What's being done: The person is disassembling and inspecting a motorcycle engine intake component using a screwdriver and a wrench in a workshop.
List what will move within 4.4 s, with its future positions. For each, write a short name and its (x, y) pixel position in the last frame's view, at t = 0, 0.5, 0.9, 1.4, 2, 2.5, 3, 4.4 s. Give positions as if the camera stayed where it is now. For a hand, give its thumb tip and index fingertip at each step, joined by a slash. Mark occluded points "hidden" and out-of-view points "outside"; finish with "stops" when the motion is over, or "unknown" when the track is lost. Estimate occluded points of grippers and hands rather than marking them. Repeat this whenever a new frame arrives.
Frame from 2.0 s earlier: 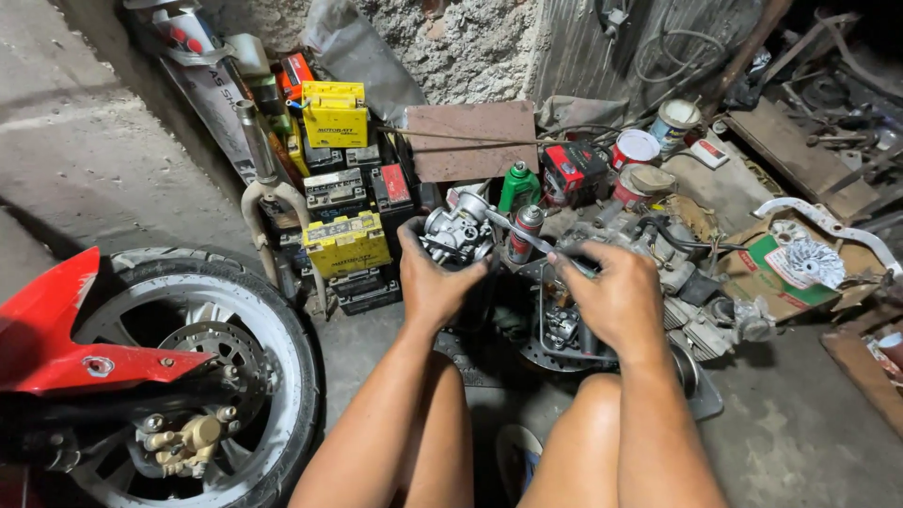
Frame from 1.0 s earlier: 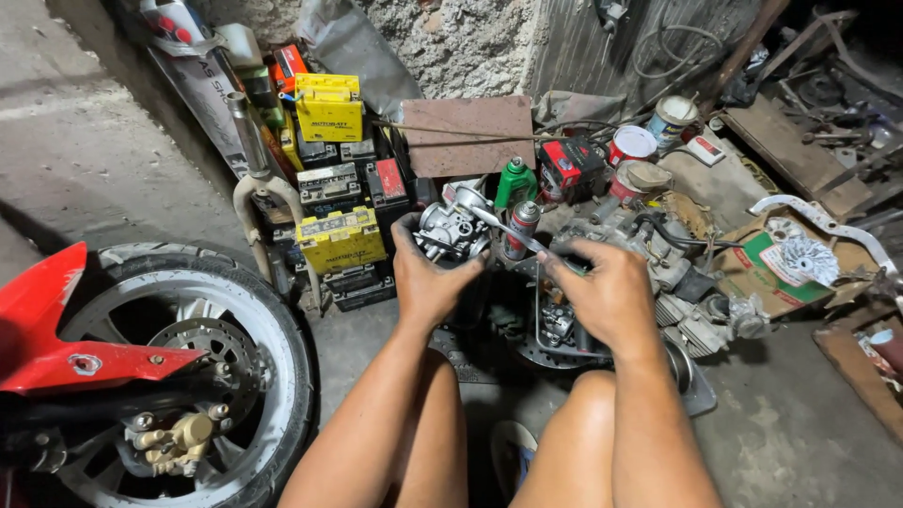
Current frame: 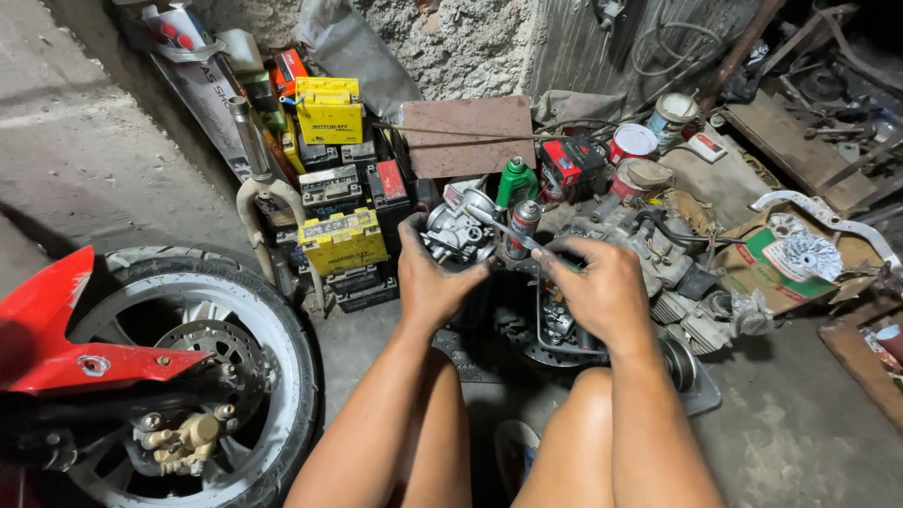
silver metal carburetor: (460, 227) (466, 230) (461, 233) (451, 232) (437, 231) (440, 231) (445, 230) (436, 245)
dark cleaning toothbrush: (526, 241) (517, 238) (521, 244) (522, 243) (533, 234) (527, 232) (532, 237) (503, 238)
left hand: (494, 263)/(429, 217) (497, 268)/(436, 220) (493, 270)/(431, 223) (488, 261)/(423, 223) (466, 242)/(411, 230) (453, 227)/(427, 232) (438, 229)/(423, 239) (429, 232)/(422, 248)
right hand: (547, 261)/(545, 253) (543, 264)/(541, 257) (541, 265)/(539, 257) (545, 266)/(545, 260) (556, 255)/(551, 247) (549, 254)/(545, 243) (546, 249)/(545, 241) (523, 256)/(522, 247)

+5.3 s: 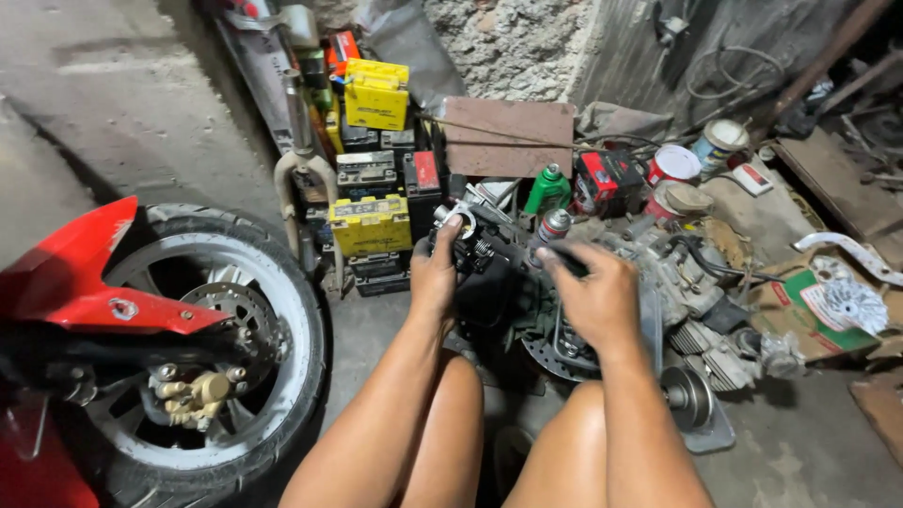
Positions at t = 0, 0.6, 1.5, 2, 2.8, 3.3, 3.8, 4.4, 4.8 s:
silver metal carburetor: (466, 233) (485, 238) (472, 221) (465, 213) (477, 218) (498, 232) (523, 238) (484, 212) (460, 228)
dark cleaning toothbrush: (531, 240) (539, 238) (554, 240) (553, 231) (549, 239) (568, 251) (585, 248) (552, 224) (517, 269)
left hand: (456, 217)/(445, 233) (494, 227)/(465, 234) (506, 233)/(447, 215) (511, 238)/(436, 205) (496, 267)/(444, 202) (500, 283)/(481, 212) (500, 271)/(521, 239) (457, 245)/(475, 212) (444, 286)/(445, 200)
right hand: (546, 258)/(545, 250) (556, 262)/(553, 251) (570, 257)/(570, 249) (560, 239)/(563, 236) (562, 256)/(567, 248) (582, 274)/(587, 266) (598, 274)/(602, 268) (568, 251)/(569, 245) (536, 283)/(539, 271)

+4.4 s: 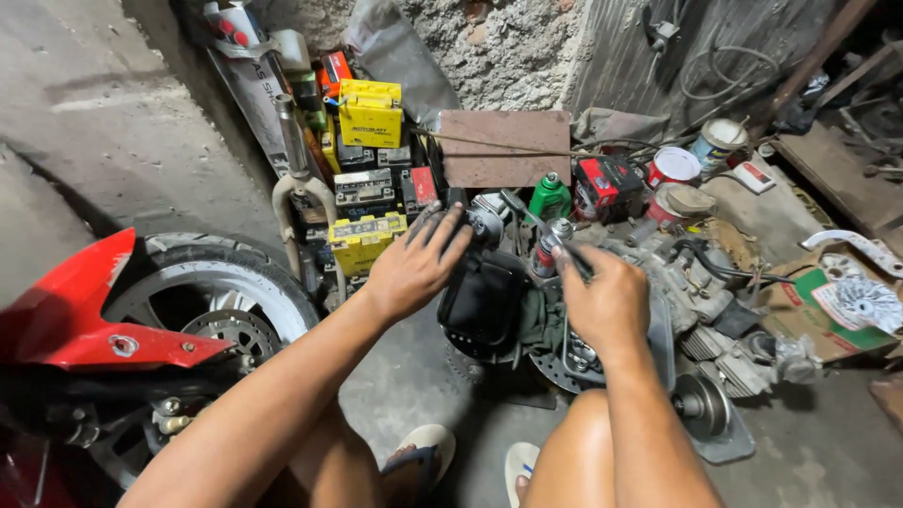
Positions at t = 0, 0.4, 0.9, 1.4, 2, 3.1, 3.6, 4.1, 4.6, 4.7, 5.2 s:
silver metal carburetor: (477, 224) (453, 242) (432, 250) (407, 239) (419, 231) (419, 226) (413, 230) (444, 245) (441, 246) (431, 244) (421, 243)
dark cleaning toothbrush: (546, 233) (515, 279) (512, 284) (510, 282) (517, 223) (484, 250) (466, 249) (493, 251) (492, 256) (493, 249) (470, 253)
left hand: (452, 259)/(468, 225) (441, 302)/(437, 215) (427, 301)/(413, 214) (409, 288)/(377, 200) (423, 284)/(388, 202) (417, 279)/(389, 193) (407, 282)/(386, 198) (430, 300)/(420, 208) (434, 299)/(415, 189) (431, 299)/(407, 188) (419, 294)/(391, 183)
right hand: (563, 259)/(565, 252) (535, 292)/(537, 279) (527, 294)/(546, 292) (527, 290)/(537, 289) (538, 252)/(539, 255) (504, 254)/(498, 257) (491, 269)/(492, 265) (517, 271)/(520, 267) (509, 272)/(512, 268) (512, 265)/(515, 261) (490, 271)/(491, 269)

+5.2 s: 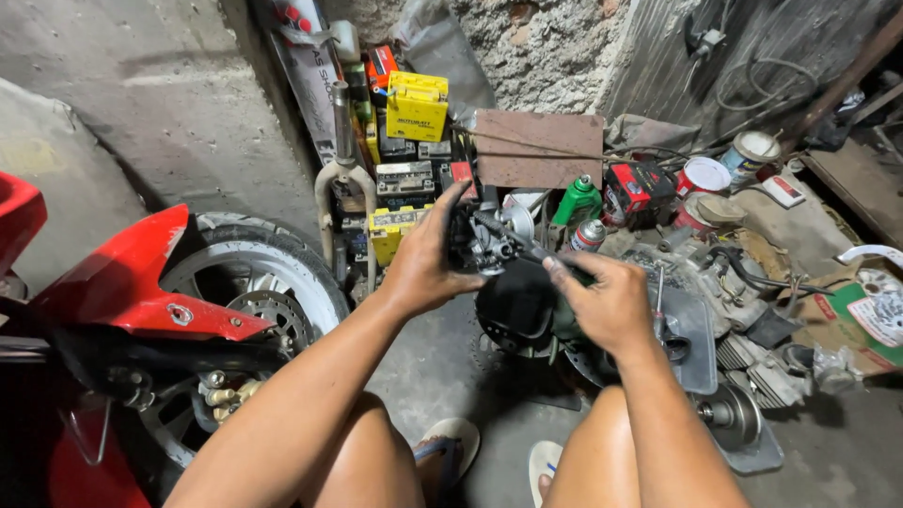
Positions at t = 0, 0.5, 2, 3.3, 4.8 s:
silver metal carburetor: (490, 237) (510, 231) (491, 211) (512, 221) (507, 221)
dark cleaning toothbrush: (535, 250) (556, 250) (549, 249) (551, 256) (555, 256)
left hand: (482, 287)/(466, 177) (497, 282)/(485, 181) (500, 252)/(459, 161) (515, 267)/(486, 168) (496, 268)/(498, 190)
right hand: (554, 269)/(555, 267) (574, 269)/(574, 277) (569, 278)/(567, 274) (566, 287)/(567, 287) (575, 292)/(574, 287)

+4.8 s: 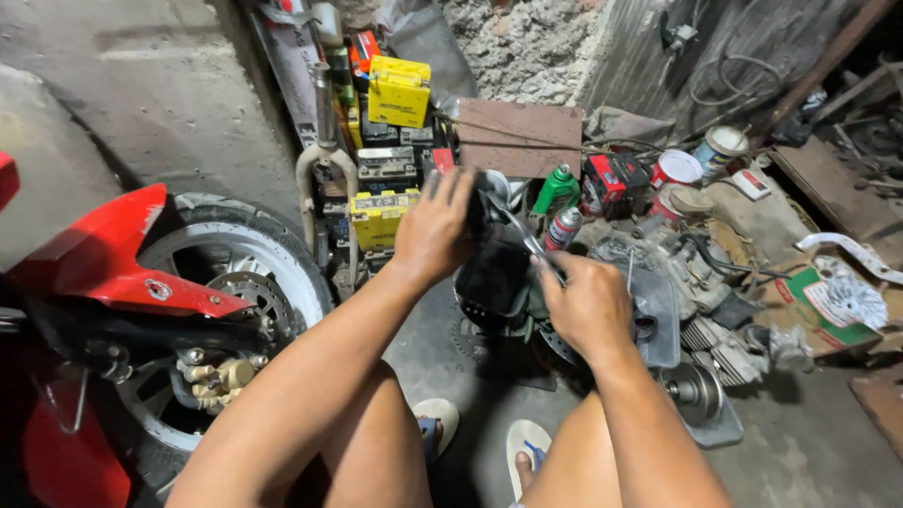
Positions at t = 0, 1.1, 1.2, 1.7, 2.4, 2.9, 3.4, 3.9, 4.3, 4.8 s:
silver metal carburetor: (481, 202) (498, 198) (504, 196) (523, 192) (524, 197) (500, 216) (483, 265) (467, 234) (466, 210) (472, 199)
dark cleaning toothbrush: (526, 234) (542, 234) (544, 231) (566, 217) (589, 173) (561, 185) (534, 204) (543, 216) (532, 274) (566, 224)
left hand: (471, 248)/(472, 170) (497, 245)/(478, 173) (504, 246)/(484, 173) (523, 242)/(502, 168) (513, 249)/(503, 168) (489, 231)/(451, 162) (468, 271)/(474, 244) (480, 240)/(459, 224) (483, 211)/(451, 210) (475, 191)/(449, 194)
right hand: (545, 269)/(544, 265) (555, 265)/(557, 261) (552, 259)/(558, 254) (570, 245)/(574, 245) (551, 190)/(553, 195) (529, 203)/(531, 214) (507, 234)/(506, 227) (542, 238)/(551, 234) (537, 287)/(541, 282) (589, 251)/(581, 243)

